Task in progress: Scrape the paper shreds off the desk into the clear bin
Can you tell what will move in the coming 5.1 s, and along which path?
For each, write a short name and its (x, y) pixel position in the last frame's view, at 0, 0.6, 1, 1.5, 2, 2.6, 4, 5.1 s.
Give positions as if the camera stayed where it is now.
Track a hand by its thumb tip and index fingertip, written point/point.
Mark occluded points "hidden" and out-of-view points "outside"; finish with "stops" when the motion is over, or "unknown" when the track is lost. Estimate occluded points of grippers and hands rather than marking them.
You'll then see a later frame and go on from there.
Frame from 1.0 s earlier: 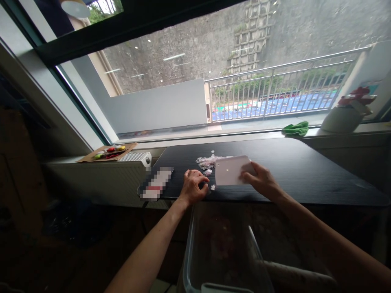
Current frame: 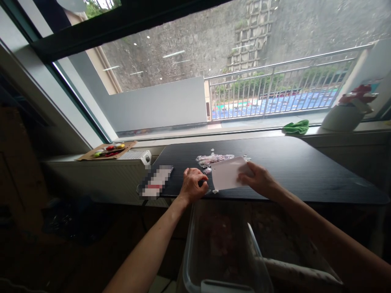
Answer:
white plastic scraper card: (229, 174) (233, 178) (237, 169) (236, 169) (245, 171) (239, 181) (253, 168) (262, 174)
pile of paper shreds: (211, 160) (213, 160) (211, 160) (211, 160) (214, 161) (217, 161) (218, 161) (220, 163)
right hand: (240, 175)/(240, 173) (241, 180)/(241, 177) (247, 173)/(247, 170) (246, 173)/(246, 171) (255, 174)/(256, 173) (248, 183)/(249, 180) (266, 173)/(264, 171) (272, 179)/(269, 174)

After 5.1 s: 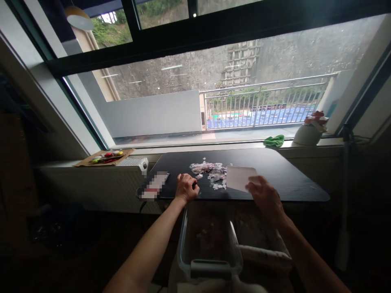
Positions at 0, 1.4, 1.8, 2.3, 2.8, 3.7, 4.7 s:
white plastic scraper card: (241, 179) (261, 182) (265, 181) (261, 179) stops
pile of paper shreds: (210, 170) (214, 169) (214, 169) (214, 169) (214, 169) (219, 169) (215, 166)
left hand: (196, 185)/(198, 185) (198, 185)/(199, 185) (238, 189)/(238, 189) (229, 181)/(230, 184) (237, 184)/(235, 188) (224, 168)/(223, 168) (235, 177)/(235, 177)
right hand: (248, 183)/(247, 179) (270, 187)/(271, 187) (273, 187)/(274, 187) (269, 182)/(269, 183) (269, 185)/(269, 186) stops

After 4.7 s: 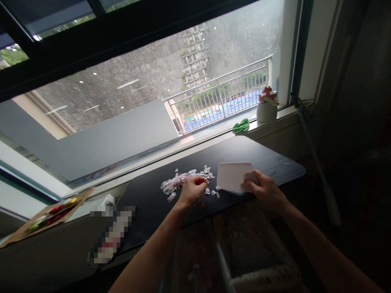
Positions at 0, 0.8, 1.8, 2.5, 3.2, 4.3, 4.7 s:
white plastic scraper card: (235, 177) (228, 175) (235, 178) (231, 184) (215, 193) (203, 187) (228, 175)
pile of paper shreds: (185, 178) (187, 183) (187, 183) (187, 183) (183, 185) (174, 186) (184, 184)
left hand: (209, 184)/(209, 184) (178, 204)/(182, 200) (181, 207)/(182, 202) stops
right hand: (246, 180)/(246, 181) (237, 176)/(236, 174) (244, 178)/(244, 176) (238, 182)/(238, 180) (224, 195)/(227, 194) (211, 191)/(213, 190) (236, 177)/(236, 175)

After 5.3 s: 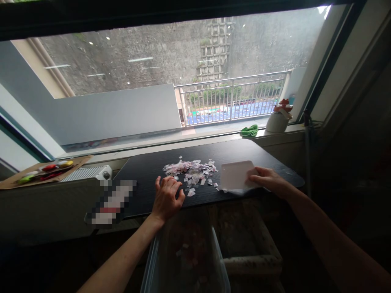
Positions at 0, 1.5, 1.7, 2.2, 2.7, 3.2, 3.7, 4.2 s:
white plastic scraper card: (238, 176) (236, 173) (233, 177) (234, 169) (230, 172) (227, 178) (222, 177) (222, 178)
left hand: (181, 190)/(183, 187) (215, 199)/(217, 197) (216, 200)/(218, 198) (208, 192)/(211, 188) (207, 193)/(210, 190) (208, 194)/(210, 192) (201, 192)/(205, 192) (201, 192)/(205, 193)
right hand: (246, 177)/(246, 175) (244, 175)/(243, 173) (241, 179)/(241, 176) (243, 172)/(241, 169) (239, 174)/(238, 171) (235, 179)/(235, 176) (230, 178)/(229, 175) (230, 178)/(229, 175)

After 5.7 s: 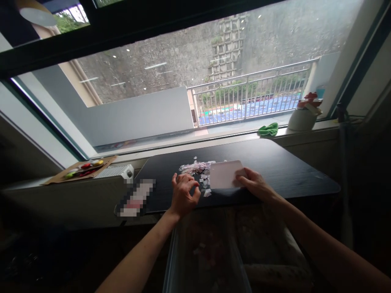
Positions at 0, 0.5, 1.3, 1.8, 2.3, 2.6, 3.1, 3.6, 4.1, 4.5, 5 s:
white plastic scraper card: (226, 174) (224, 178) (240, 178) (245, 175) (244, 180) (244, 179) (239, 178) (244, 178) (247, 181) (237, 176) (260, 179)
left hand: (197, 187)/(199, 188) (200, 198)/(201, 197) (200, 199)/(202, 197) (201, 199)/(202, 196) (200, 199)/(201, 196) (215, 205)/(220, 199) (224, 210)/(228, 207) (216, 201)/(220, 198) (190, 190)/(193, 187) stops
right hand: (236, 177)/(235, 175) (234, 180)/(232, 178) (251, 180)/(250, 180) (258, 177)/(255, 176) (254, 179)/(251, 177) (255, 179)/(251, 178) (250, 178)/(247, 176) (255, 176)/(252, 175) (259, 180)/(256, 178) (248, 178)/(249, 177) (272, 177)/(273, 177)

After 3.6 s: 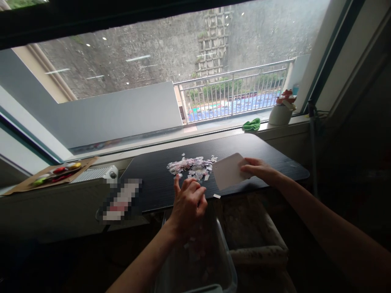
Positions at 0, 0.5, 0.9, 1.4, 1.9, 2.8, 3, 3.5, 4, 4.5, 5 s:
white plastic scraper card: (229, 172) (232, 174) (223, 170) (243, 171) (247, 173) (208, 176) (206, 179) (204, 181) (214, 168) (213, 170) (207, 175)
pile of paper shreds: (192, 166) (192, 166) (192, 166) (192, 166) (192, 166) (185, 165) (185, 165) (185, 165) (184, 166) stops
left hand: (203, 195)/(207, 192) (178, 186)/(181, 184) (179, 187)/(182, 184) (180, 188)/(182, 184) (180, 188)/(182, 185) (181, 190)/(184, 190) stops
right hand: (239, 169)/(236, 168) (243, 172)/(241, 171) (233, 171)/(233, 170) (254, 169)/(255, 168) (257, 171)/(255, 169) (219, 176)/(218, 177) (216, 179)/(216, 179) (215, 179)/(214, 181) (223, 172)/(222, 170) (222, 173)/(222, 173) (215, 176)/(216, 175)

